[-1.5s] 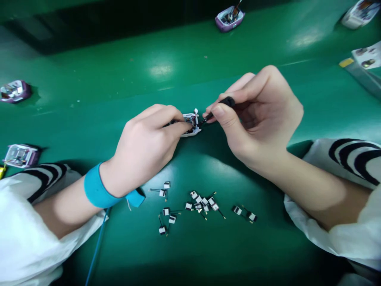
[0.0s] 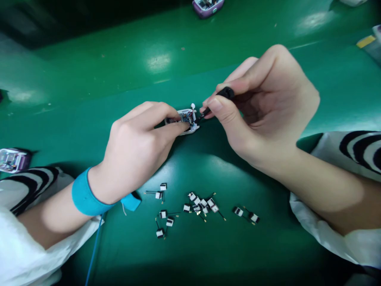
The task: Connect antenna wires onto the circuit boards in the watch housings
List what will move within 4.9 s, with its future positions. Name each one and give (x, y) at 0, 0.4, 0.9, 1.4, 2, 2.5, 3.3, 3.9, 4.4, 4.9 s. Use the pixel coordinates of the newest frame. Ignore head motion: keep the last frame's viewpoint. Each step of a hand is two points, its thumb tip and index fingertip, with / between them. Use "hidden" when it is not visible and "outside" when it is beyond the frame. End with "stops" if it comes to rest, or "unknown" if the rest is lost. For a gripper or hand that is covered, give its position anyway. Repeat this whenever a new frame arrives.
white watch housing with circuit board: (186, 121) (185, 121) (184, 121) (186, 123) (188, 137) (184, 137) (191, 150) (194, 143) (193, 142) (188, 137)
small black pry tool: (215, 102) (203, 115) (195, 127) (201, 114) (235, 100) hidden hidden hidden hidden hidden
left hand: (184, 128)/(188, 128) (186, 127)/(184, 130) (180, 127)/(183, 133) (180, 128)/(188, 129) (170, 134)/(190, 95) (188, 148)/(198, 88) (193, 164)/(201, 104) (192, 158)/(195, 101) (193, 161)/(190, 109) (194, 157)/(185, 118)
right hand: (212, 103)/(236, 106) (202, 114)/(218, 125) (190, 120)/(203, 130) (199, 114)/(213, 121) (222, 110)/(223, 106) (198, 137)/(199, 136) (195, 137)/(202, 141) (214, 129)/(198, 127) (193, 125)/(196, 126) (193, 132)/(199, 133)

